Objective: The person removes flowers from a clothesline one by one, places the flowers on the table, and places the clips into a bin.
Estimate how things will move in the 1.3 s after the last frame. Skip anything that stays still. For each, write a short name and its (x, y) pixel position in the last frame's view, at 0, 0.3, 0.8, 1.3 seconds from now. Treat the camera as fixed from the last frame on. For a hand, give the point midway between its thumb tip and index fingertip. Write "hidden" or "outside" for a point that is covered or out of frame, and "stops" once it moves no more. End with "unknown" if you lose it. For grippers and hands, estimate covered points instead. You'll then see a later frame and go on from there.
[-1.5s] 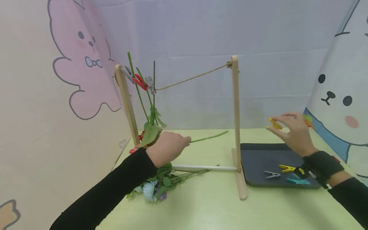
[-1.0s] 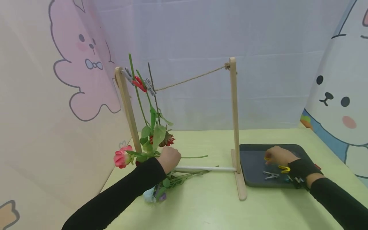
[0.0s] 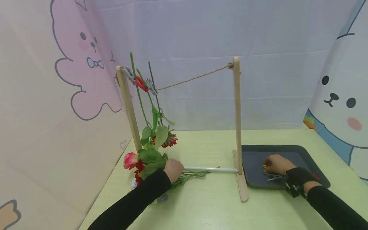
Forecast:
left hand: (175, 173) (175, 172) (172, 163) (157, 112)
right hand: (263, 170) (261, 169) (261, 115) (160, 73)

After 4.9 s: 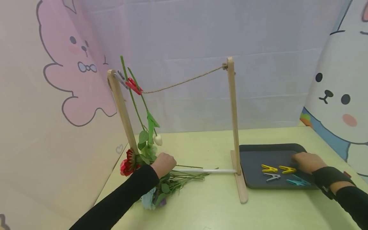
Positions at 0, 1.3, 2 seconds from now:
left hand: (168, 166) (166, 164) (146, 110)
right hand: (296, 165) (275, 142) (150, 80)

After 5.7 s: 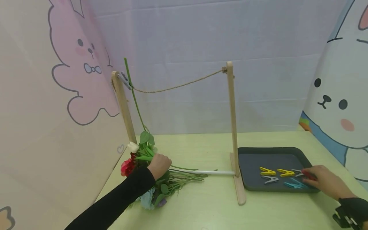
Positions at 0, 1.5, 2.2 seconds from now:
red clip: (308, 174) (301, 181) (301, 181)
left hand: (163, 167) (162, 163) (139, 123)
right hand: (302, 178) (262, 145) (146, 74)

